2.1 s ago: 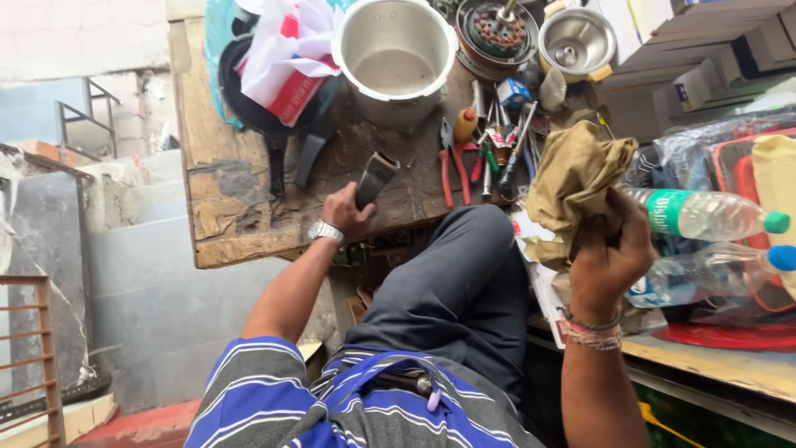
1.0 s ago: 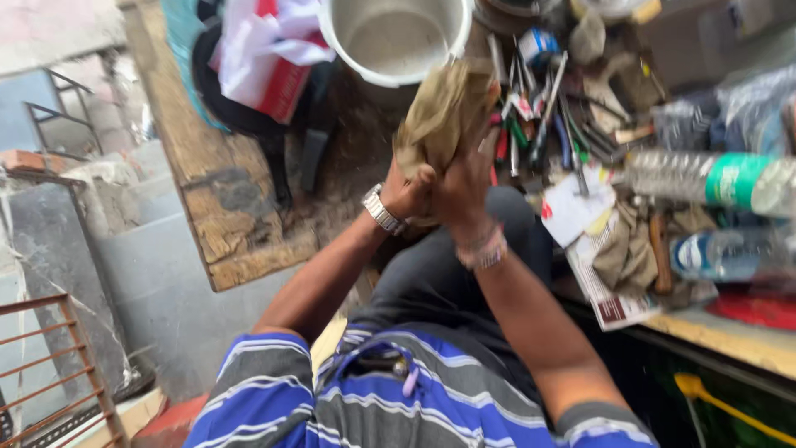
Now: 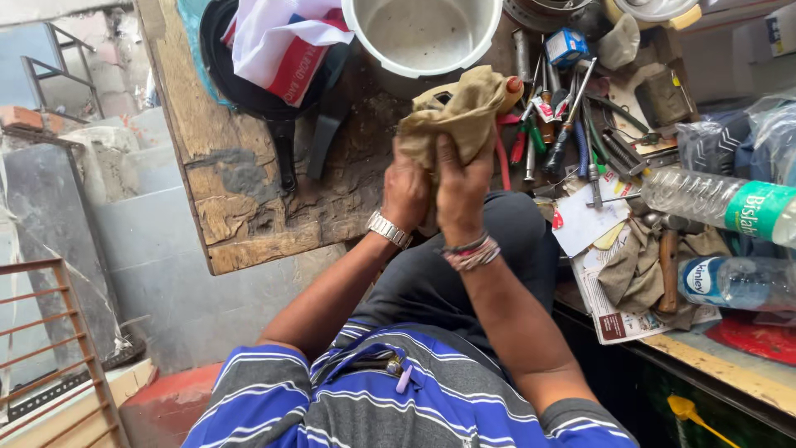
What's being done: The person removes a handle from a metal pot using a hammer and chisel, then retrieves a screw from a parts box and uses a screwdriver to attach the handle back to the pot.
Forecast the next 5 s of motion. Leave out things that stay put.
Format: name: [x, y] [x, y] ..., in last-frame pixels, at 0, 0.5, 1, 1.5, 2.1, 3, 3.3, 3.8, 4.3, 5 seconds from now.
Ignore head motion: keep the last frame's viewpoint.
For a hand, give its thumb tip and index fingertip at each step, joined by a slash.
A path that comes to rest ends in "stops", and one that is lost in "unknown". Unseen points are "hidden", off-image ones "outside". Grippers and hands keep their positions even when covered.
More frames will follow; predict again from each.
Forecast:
khaki cloth rag: [455, 115] [416, 123] [441, 205] [402, 139] [652, 262] stops
black pot handle with metal end: [410, 111] [403, 109] [395, 108] [423, 101] [426, 153] [533, 151] [546, 156] [531, 51] [421, 69] [369, 80]
aluminium pressure cooker pot: [420, 27] [420, 27] [420, 27] [420, 27] [420, 27] hidden hidden [430, 137] [389, 153] [405, 144]
left hand: [422, 152]/[426, 130] [387, 139]/[381, 100] [366, 87]/[419, 88] [378, 116]/[422, 105] [412, 110]/[422, 114] unknown
right hand: [446, 138]/[471, 110] [400, 156]/[434, 112] [474, 223]/[451, 179] [415, 196]/[395, 149] [521, 225]/[524, 183] [497, 154]/[525, 128] [516, 155]/[538, 132] [457, 96]/[496, 53] [425, 123]/[441, 86] [453, 144]/[443, 137]

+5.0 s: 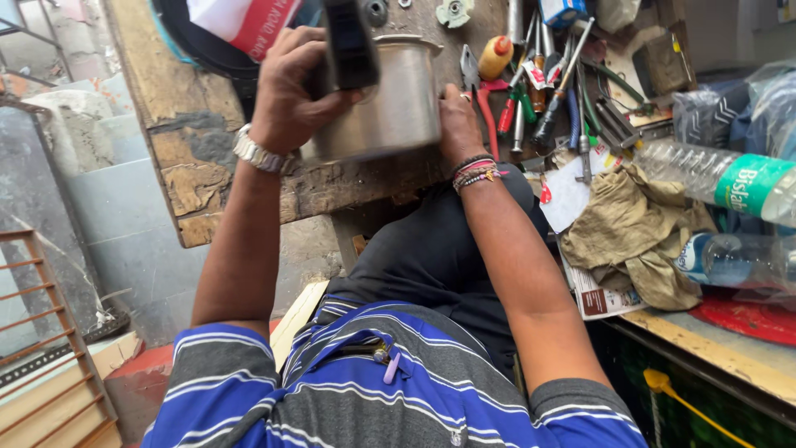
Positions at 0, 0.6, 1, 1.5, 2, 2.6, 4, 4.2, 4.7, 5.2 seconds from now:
black pot handle with metal end: [348, 37] [424, 14] [445, 4] [440, 5] [420, 3] [508, 22] [437, 9] [424, 8] [392, 26] [392, 12]
aluminium pressure cooker pot: [379, 102] [389, 105] [390, 111] [387, 107] [372, 113] [395, 100] [383, 111] [381, 109] [397, 111] [390, 103]
small metal screw: hidden [485, 68] [427, 63] hidden hidden hidden [415, 57] [409, 58] [390, 62] [391, 59]
left hand: [357, 90]/[346, 59] [403, 86]/[398, 41] [414, 88]/[408, 36] [411, 86]/[404, 34] [396, 85]/[390, 36] [408, 112]/[404, 41] [408, 89]/[401, 43] [401, 88]/[396, 46] [383, 95]/[381, 56] [389, 87]/[380, 46]
right hand: [442, 113]/[432, 106] [487, 74]/[496, 58] [433, 63]/[433, 54] [433, 71]/[418, 59] [417, 82]/[412, 45] [495, 57]/[494, 37] [426, 78]/[453, 34] [423, 85]/[481, 26] [478, 90]/[497, 60] [414, 150]/[461, 75]

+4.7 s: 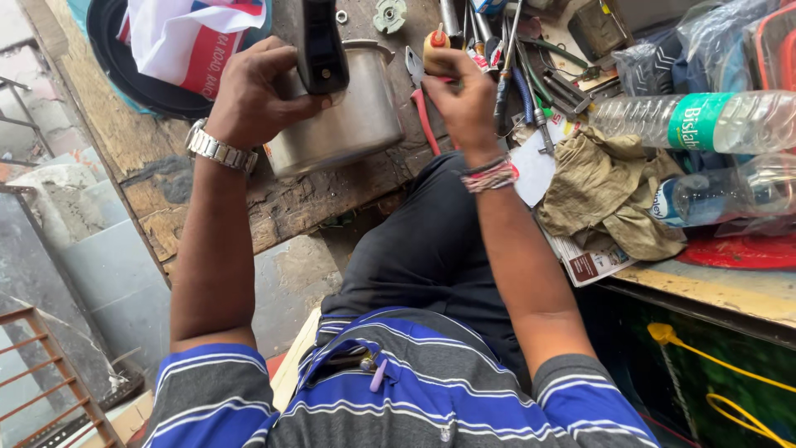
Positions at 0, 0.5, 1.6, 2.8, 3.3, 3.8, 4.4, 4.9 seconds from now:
black pot handle with metal end: [320, 40] [317, 27] outside [501, 38] [490, 46] [497, 43] outside outside
aluminium pressure cooker pot: [333, 115] [335, 107] [350, 80] [353, 67] hidden hidden [353, 82] [348, 82]
small metal screw: [326, 73] [326, 70] [350, 20] hidden hidden hidden hidden hidden
left hand: [326, 106]/[316, 69] [330, 96]/[314, 60] [363, 75]/[337, 11] [324, 4]/outside unknown
right hand: [420, 85]/[431, 53] [373, 154]/[402, 74] [388, 100]/[376, 48] [460, 70]/[466, 55] [450, 80]/[455, 66] [452, 80]/[458, 66] [378, 41]/[372, 15] [375, 44]/[362, 22]

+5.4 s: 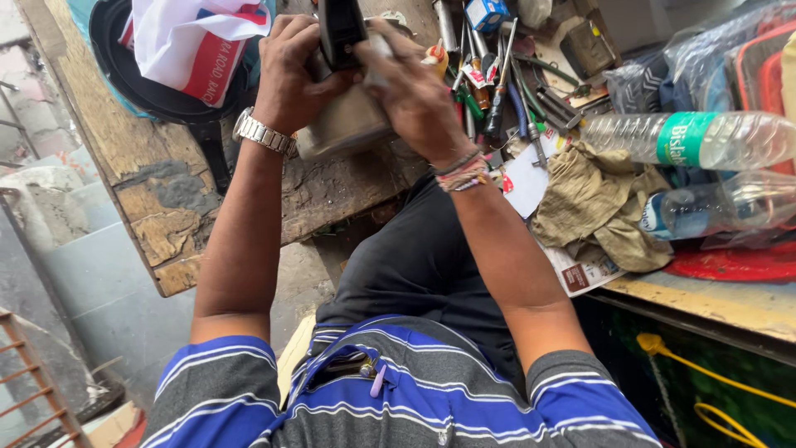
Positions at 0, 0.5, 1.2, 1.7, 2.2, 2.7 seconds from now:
black pot handle with metal end: [341, 27] [341, 32] [349, 21] [355, 3] outside outside
aluminium pressure cooker pot: [346, 109] [362, 93] [358, 92] stops
long black-handled screwdriver: [501, 85] [501, 82] [461, 88] outside outside outside
small metal screw: hidden [344, 50] [353, 47] [359, 43] [357, 40] [350, 40]
left hand: [353, 77]/[340, 41] [354, 80]/[342, 50] [361, 77]/[347, 40] [367, 74]/[354, 35] stops
right hand: [391, 81]/[386, 52] [487, 123]/[513, 94] [454, 110]/[468, 67] outside outside outside

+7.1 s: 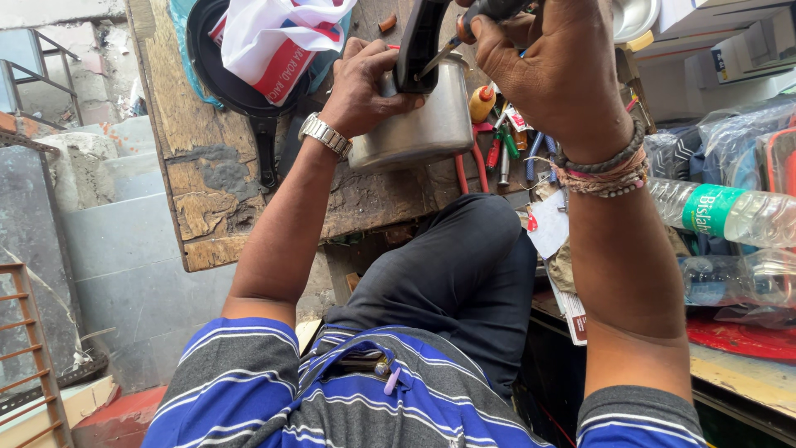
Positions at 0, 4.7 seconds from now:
long black-handled screwdriver: [473, 21] [442, 34]
right hand: [486, 22]/outside [452, 14]/[469, 6]

